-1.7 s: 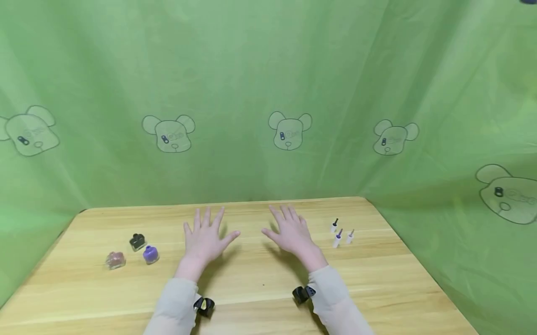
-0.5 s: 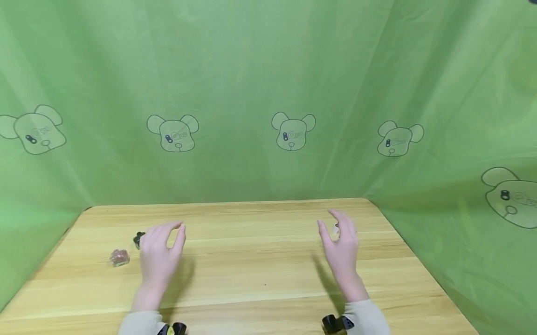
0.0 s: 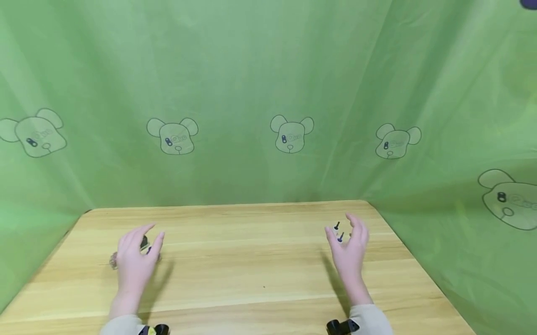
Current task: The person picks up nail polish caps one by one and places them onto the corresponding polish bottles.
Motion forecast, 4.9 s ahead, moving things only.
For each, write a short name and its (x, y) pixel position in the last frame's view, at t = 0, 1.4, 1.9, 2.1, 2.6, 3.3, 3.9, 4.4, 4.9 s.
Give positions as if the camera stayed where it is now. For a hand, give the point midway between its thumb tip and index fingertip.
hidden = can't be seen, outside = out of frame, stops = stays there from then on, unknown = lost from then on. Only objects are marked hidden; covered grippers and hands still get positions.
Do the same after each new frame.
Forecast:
purple nail polish bottle: hidden (152, 254) (155, 253) (158, 253) (171, 248) (202, 247) (223, 250) (234, 249) (247, 241)
white cap with purple brush: (340, 241) (340, 241) (339, 243) (340, 242) (339, 242) (336, 242) (324, 241) (310, 240) (302, 234)
left hand: (174, 228) (169, 249) (173, 251) (176, 251) (189, 246) (220, 246) (241, 250) (250, 249) (263, 241)
right hand: (348, 220) (349, 237) (351, 240) (350, 241) (349, 242) (346, 243) (334, 240) (321, 238) (313, 234)

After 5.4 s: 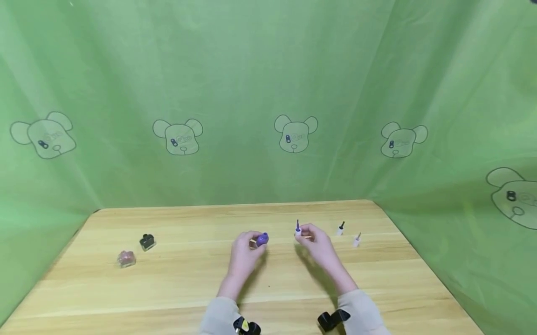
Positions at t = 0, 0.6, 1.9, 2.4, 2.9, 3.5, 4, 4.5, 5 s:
purple nail polish bottle: (262, 240) (267, 244) (272, 246) (274, 248) (277, 249) (279, 250) (283, 255) stops
white cap with purple brush: (298, 233) (297, 237) (298, 241) (297, 241) (295, 242) (292, 245) (295, 249) (289, 242) (289, 242)
left hand: (278, 240) (283, 244) (288, 246) (290, 247) (292, 248) (295, 250) (299, 254) stops
right hand: (310, 232) (308, 235) (307, 240) (306, 241) (303, 242) (301, 245) (304, 251) (300, 235) (300, 239)

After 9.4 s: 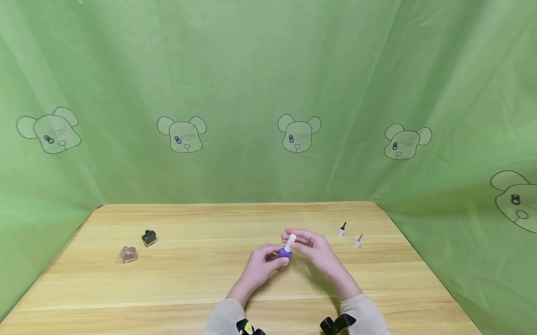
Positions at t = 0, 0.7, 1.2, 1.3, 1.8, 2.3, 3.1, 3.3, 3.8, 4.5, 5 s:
purple nail polish bottle: (284, 254) (286, 257) (286, 255) (285, 255) (286, 255) (286, 255) (288, 239) (290, 232) (295, 221) (300, 214) (299, 211)
white cap with purple brush: (290, 243) (293, 245) (292, 243) (291, 242) (291, 243) (292, 243) (293, 227) (294, 221) (298, 210) (302, 205) (301, 204)
left hand: (300, 253) (302, 257) (301, 254) (301, 254) (300, 254) (301, 254) (304, 239) (305, 233) (310, 221) (315, 214) (314, 212)
right hand: (300, 235) (304, 242) (301, 236) (301, 235) (303, 237) (303, 238) (328, 221) (342, 217) (379, 211) (392, 223) (385, 236)

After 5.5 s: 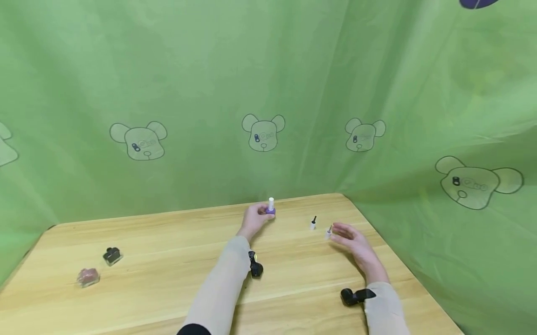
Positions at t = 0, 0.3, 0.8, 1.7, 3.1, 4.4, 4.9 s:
white cap with pink brush: (329, 234) (329, 234) (328, 234) (329, 233) (334, 233) (308, 230) (294, 235)
left hand: (286, 211) (286, 212) (286, 212) (274, 208) (226, 228) (160, 239) (123, 242)
right hand: (345, 229) (342, 230) (340, 230) (340, 231) (344, 230) (318, 230) (305, 234)

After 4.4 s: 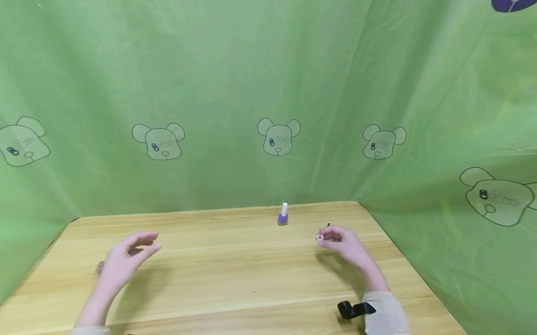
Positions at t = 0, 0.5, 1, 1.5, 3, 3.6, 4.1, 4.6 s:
pink nail polish bottle: (101, 269) (101, 269) (101, 269) (101, 269) (143, 263) (171, 258) (187, 252) (208, 246)
white cap with pink brush: (321, 237) (306, 241) (295, 245) (284, 251) (276, 253) (269, 251) (262, 245) (259, 242)
left hand: (174, 237) (139, 238) (118, 249) (121, 261) (161, 261) (189, 256) (206, 249) (228, 245)
right hand: (330, 238) (317, 241) (305, 245) (295, 251) (287, 253) (280, 250) (271, 245) (268, 241)

